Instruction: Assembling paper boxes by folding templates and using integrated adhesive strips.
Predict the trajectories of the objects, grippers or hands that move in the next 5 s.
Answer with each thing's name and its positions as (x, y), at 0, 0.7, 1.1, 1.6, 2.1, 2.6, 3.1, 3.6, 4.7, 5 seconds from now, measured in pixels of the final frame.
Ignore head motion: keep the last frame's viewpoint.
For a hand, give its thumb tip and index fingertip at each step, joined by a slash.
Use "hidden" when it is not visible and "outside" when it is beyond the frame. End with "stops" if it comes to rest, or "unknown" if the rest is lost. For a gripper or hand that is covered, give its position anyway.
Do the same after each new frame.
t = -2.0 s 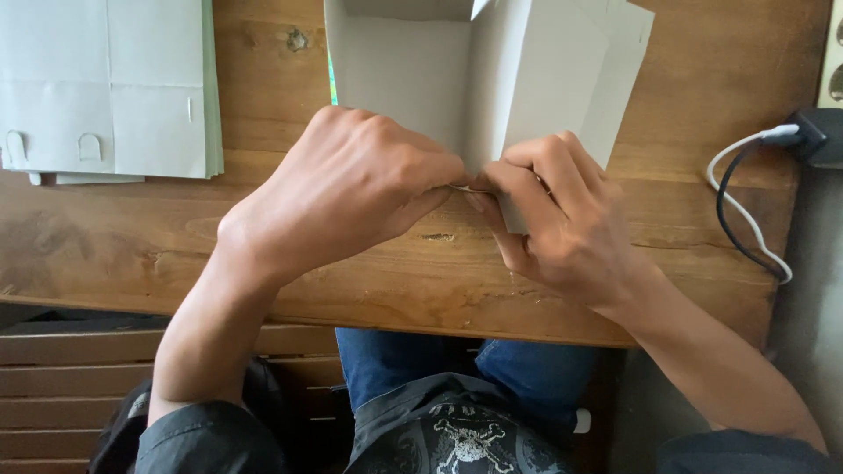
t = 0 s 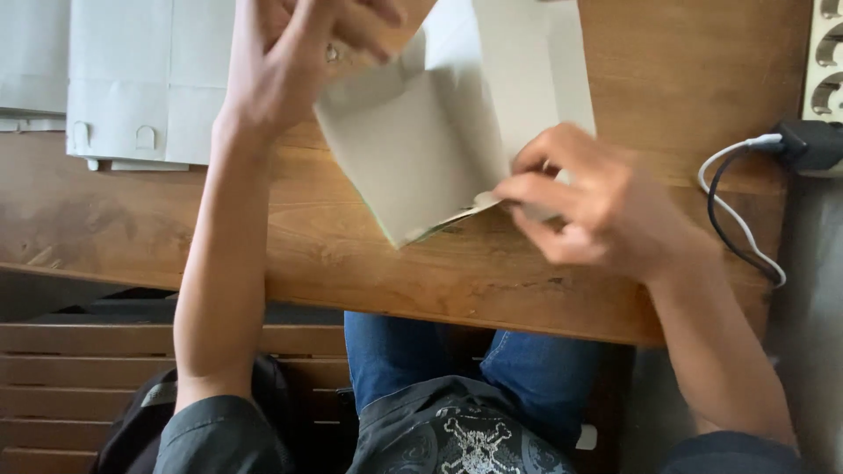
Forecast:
green patterned paper box: (454, 125) (488, 134) (483, 137) (498, 220) (507, 230) (511, 210) (511, 216) (509, 221) (500, 265) (521, 245)
left hand: outside/(380, 36) (431, 77)/(405, 11) (416, 85)/(439, 21) (459, 134)/(495, 99) (430, 158)/(445, 136) (429, 112)/(439, 118) (429, 118)/(427, 106) (444, 130)/(453, 122) (487, 164)/(501, 167) (513, 112)/(522, 80)
right hand: (515, 198)/(508, 194) (601, 176)/(585, 161) (558, 206)/(552, 190) (565, 129)/(571, 73) (536, 124)/(537, 132) (550, 111)/(547, 111) (544, 134)/(545, 143) (530, 128)/(526, 134) (519, 177)/(528, 166) (538, 133)/(540, 128)

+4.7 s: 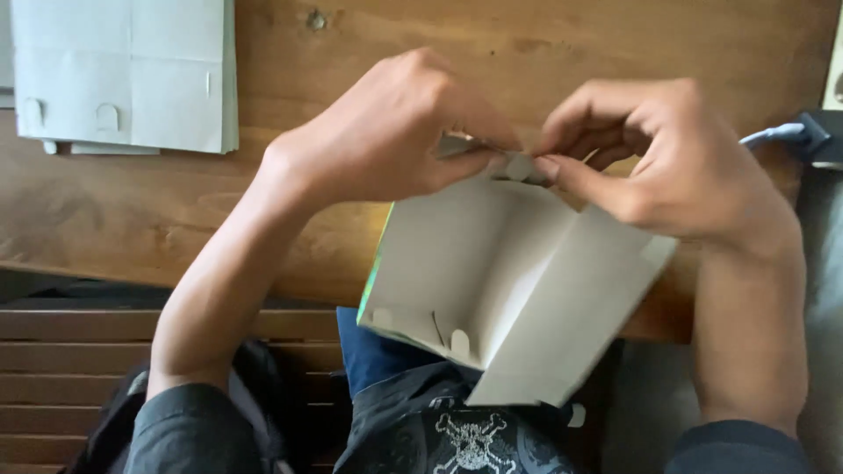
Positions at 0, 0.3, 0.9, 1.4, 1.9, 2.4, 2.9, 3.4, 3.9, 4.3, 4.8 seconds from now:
green patterned paper box: (507, 270) (530, 246) (530, 242) (435, 171) (409, 93) (442, 59) (439, 65) (444, 61) (440, 62) (444, 56) (451, 65)
left hand: (496, 159)/(512, 164) (525, 100)/(538, 64) (544, 173)/(586, 173) (572, 132)/(486, 152) (488, 146)/(518, 142) (479, 110)/(490, 125) (480, 98)/(489, 125) (485, 98)/(492, 129) (479, 99)/(482, 129) (490, 113)/(509, 119) (491, 119)/(501, 122)
right hand: (530, 174)/(540, 162) (552, 125)/(554, 118) (585, 121)/(577, 122) (564, 134)/(572, 134) (538, 167)/(551, 141) (532, 136)/(526, 149) (512, 126)/(509, 150) (494, 130)/(502, 147) (493, 126)/(501, 151) (494, 126)/(505, 147) (509, 119)/(509, 145)

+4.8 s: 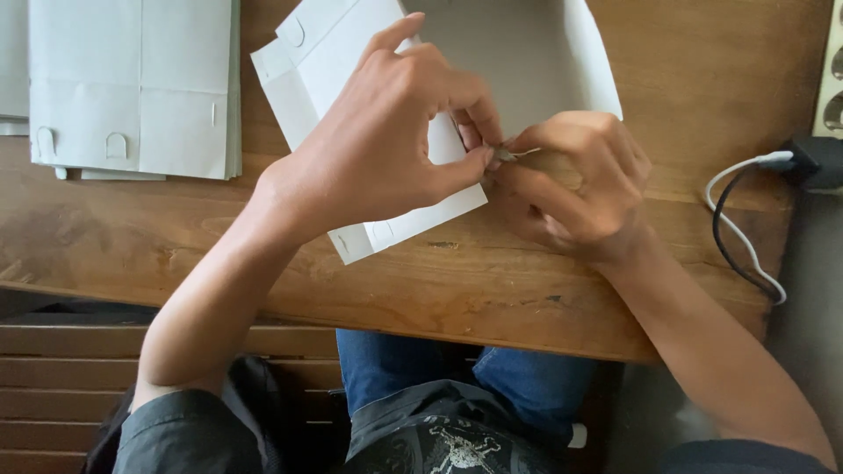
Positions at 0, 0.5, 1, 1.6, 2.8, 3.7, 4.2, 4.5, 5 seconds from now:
green patterned paper box: (445, 99) (438, 105) (475, 106) (485, 106) (490, 94) (496, 103) (499, 102) (511, 121) (511, 116)
left hand: (484, 150)/(493, 153) (517, 209)/(489, 196) (483, 222)/(492, 199) (477, 184)/(490, 198) (469, 171)/(494, 187) (480, 202)/(467, 205) (478, 191)/(462, 213) (470, 233)/(468, 204) (424, 35)/outside
right hand: (502, 149)/(503, 173) (519, 195)/(523, 178) (506, 208)/(528, 208) (521, 197)/(549, 210) (515, 190)/(524, 189) (652, 60)/(653, 45) (640, 68)/(632, 52) (649, 96)/(656, 95) (650, 35)/(683, 103)

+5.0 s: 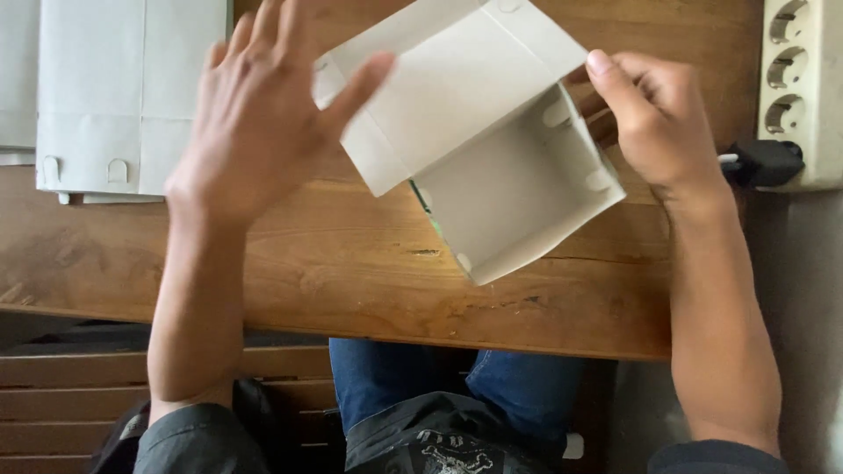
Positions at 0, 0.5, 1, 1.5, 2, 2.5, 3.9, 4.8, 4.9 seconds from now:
green patterned paper box: (481, 132) (486, 149) (488, 135) (505, 126) (488, 118) (461, 122) (467, 93) (462, 102) (462, 103)
left hand: (394, 63)/outside (388, 75)/(355, 61) unknown
right hand: (595, 58)/(628, 115) (593, 66)/(578, 155) (623, 51)/(666, 95) (641, 77)/(644, 93) (608, 174)/(621, 98) (619, 97)/(626, 73) (630, 106)/(625, 98) (609, 127)/(605, 125) (607, 127)/(605, 125)

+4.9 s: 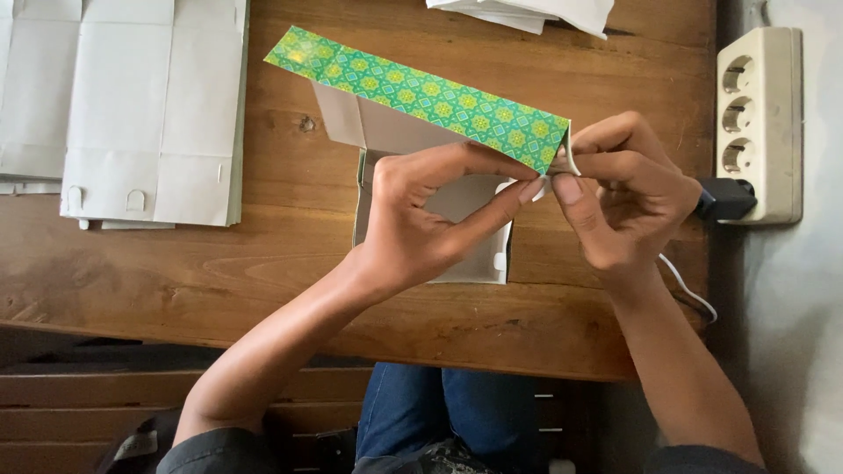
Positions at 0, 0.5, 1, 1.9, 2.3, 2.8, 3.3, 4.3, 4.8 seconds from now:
green patterned paper box: (436, 151) (434, 152) (435, 149) (433, 147) (430, 156) (429, 158) (428, 164) (501, 151) (560, 175)
left hand: (537, 189)/(532, 174) (534, 186)/(533, 175) (525, 175)/(528, 166) (526, 171)/(526, 165) (524, 180)/(525, 174) (547, 208)/(533, 167) (521, 181)/(513, 194) (408, 92)/(343, 11) (464, 150)/(456, 139)
right hand: (560, 171)/(560, 169) (561, 170)/(567, 168) (548, 169)/(566, 165) (552, 171)/(562, 160) (555, 169)/(569, 146) (533, 190)/(555, 134) (514, 185)/(549, 141) (647, 115)/(644, 47) (569, 223)/(549, 212)

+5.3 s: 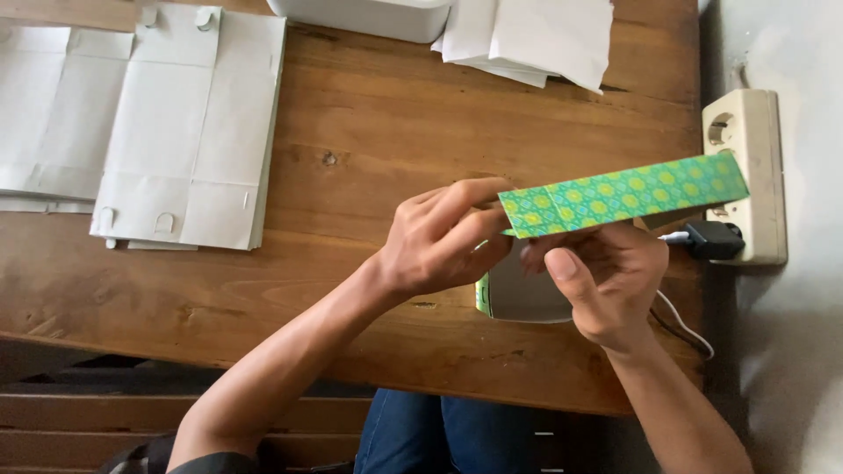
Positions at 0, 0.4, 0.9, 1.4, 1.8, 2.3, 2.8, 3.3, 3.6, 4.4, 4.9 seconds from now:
green patterned paper box: (580, 237) (586, 237) (587, 239) (594, 244) (597, 233) (596, 233) (593, 230) (587, 230) (594, 236) (587, 233) (588, 228)
left hand: (502, 214)/(509, 223) (507, 221)/(509, 223) (497, 222)/(530, 217) (514, 225)/(525, 238) (519, 216)/(527, 214) (534, 236)/(527, 229) (526, 226)/(524, 220) (523, 223)/(525, 221) (514, 216)/(517, 216) (525, 225)/(527, 225) (516, 220)/(515, 222)
right hand: (544, 246)/(534, 239) (573, 234)/(568, 238) (615, 250)/(591, 255) (533, 246)/(542, 285) (591, 252)/(577, 240) (569, 230)/(572, 236) (549, 230)/(565, 228) (545, 216)/(557, 221) (544, 221)/(558, 223) (557, 219)/(567, 226) (540, 228)/(548, 225)

